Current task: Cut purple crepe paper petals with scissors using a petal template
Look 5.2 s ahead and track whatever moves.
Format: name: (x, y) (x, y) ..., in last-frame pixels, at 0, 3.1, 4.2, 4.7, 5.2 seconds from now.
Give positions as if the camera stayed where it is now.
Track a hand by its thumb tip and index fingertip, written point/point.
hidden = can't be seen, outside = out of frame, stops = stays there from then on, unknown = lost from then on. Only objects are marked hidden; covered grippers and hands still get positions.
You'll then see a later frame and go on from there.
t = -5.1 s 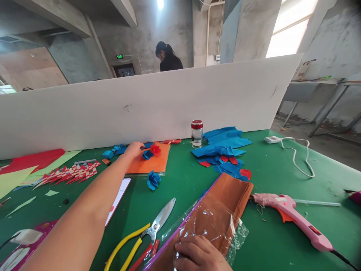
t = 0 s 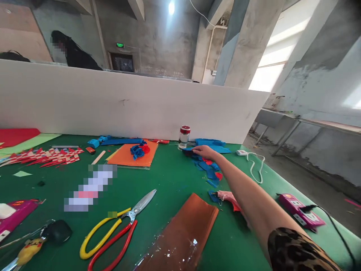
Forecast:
brown crepe paper in clear plastic sleeve: (178, 241) (162, 236) (180, 213) (181, 217) (179, 200)
folded purple crepe paper: hidden (174, 217) (195, 210) (199, 225) (198, 215)
right hand: (194, 152)/(194, 152) outside (202, 229)/(196, 233) outside outside

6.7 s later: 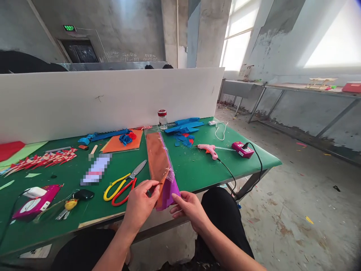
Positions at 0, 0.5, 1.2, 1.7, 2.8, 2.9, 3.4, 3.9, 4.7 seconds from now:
brown crepe paper in clear plastic sleeve: (159, 160) (160, 159) (161, 165) (158, 166) (159, 165) (159, 165) (160, 164) (158, 162) (159, 167)
folded purple crepe paper: (169, 187) (174, 200) (174, 212) (173, 216) (181, 226) (184, 224) (185, 229) (184, 226) (178, 227)
left hand: (157, 186)/(160, 187) (164, 189)/(166, 191) (162, 208)/(168, 207) (155, 209)/(164, 212) (158, 206)/(165, 210) (158, 205)/(166, 208) (159, 203)/(166, 205) (159, 198)/(162, 200) (161, 212)/(168, 214)
right hand: (174, 192)/(172, 199) (182, 208)/(181, 212) (176, 204)/(173, 205) (177, 212)/(173, 212) (180, 207)/(176, 209) (184, 211)/(180, 211) (182, 203)/(178, 206) (180, 201)/(176, 202) (186, 211)/(184, 215)

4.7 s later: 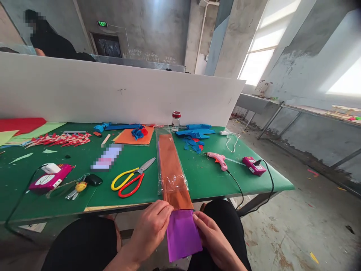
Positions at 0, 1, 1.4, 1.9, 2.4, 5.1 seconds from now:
brown crepe paper in clear plastic sleeve: (171, 166) (169, 170) (171, 174) (171, 177) (168, 161) (190, 191)
folded purple crepe paper: (183, 230) (160, 176) (159, 171) (159, 171) (159, 171) hidden
left hand: (167, 211)/(173, 214) (163, 223)/(175, 220) (167, 227)/(177, 225) (161, 193)/(174, 187) (163, 191)/(169, 189) (186, 191)/(191, 185)
right hand: (192, 215)/(188, 220) (183, 207)/(185, 205) (191, 200)/(183, 201) (185, 206)/(182, 207) (191, 188)/(185, 192) unknown

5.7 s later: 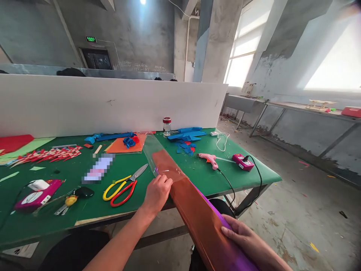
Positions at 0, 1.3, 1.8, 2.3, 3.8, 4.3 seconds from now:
brown crepe paper in clear plastic sleeve: (176, 182) (162, 164) (160, 165) (159, 162) (141, 144) hidden
folded purple crepe paper: (221, 220) hidden hidden (207, 228) hidden hidden
left hand: (168, 185)/(170, 190) (170, 193)/(174, 196) (170, 200)/(168, 197) (165, 190)/(166, 194) (119, 125)/(112, 120) unknown

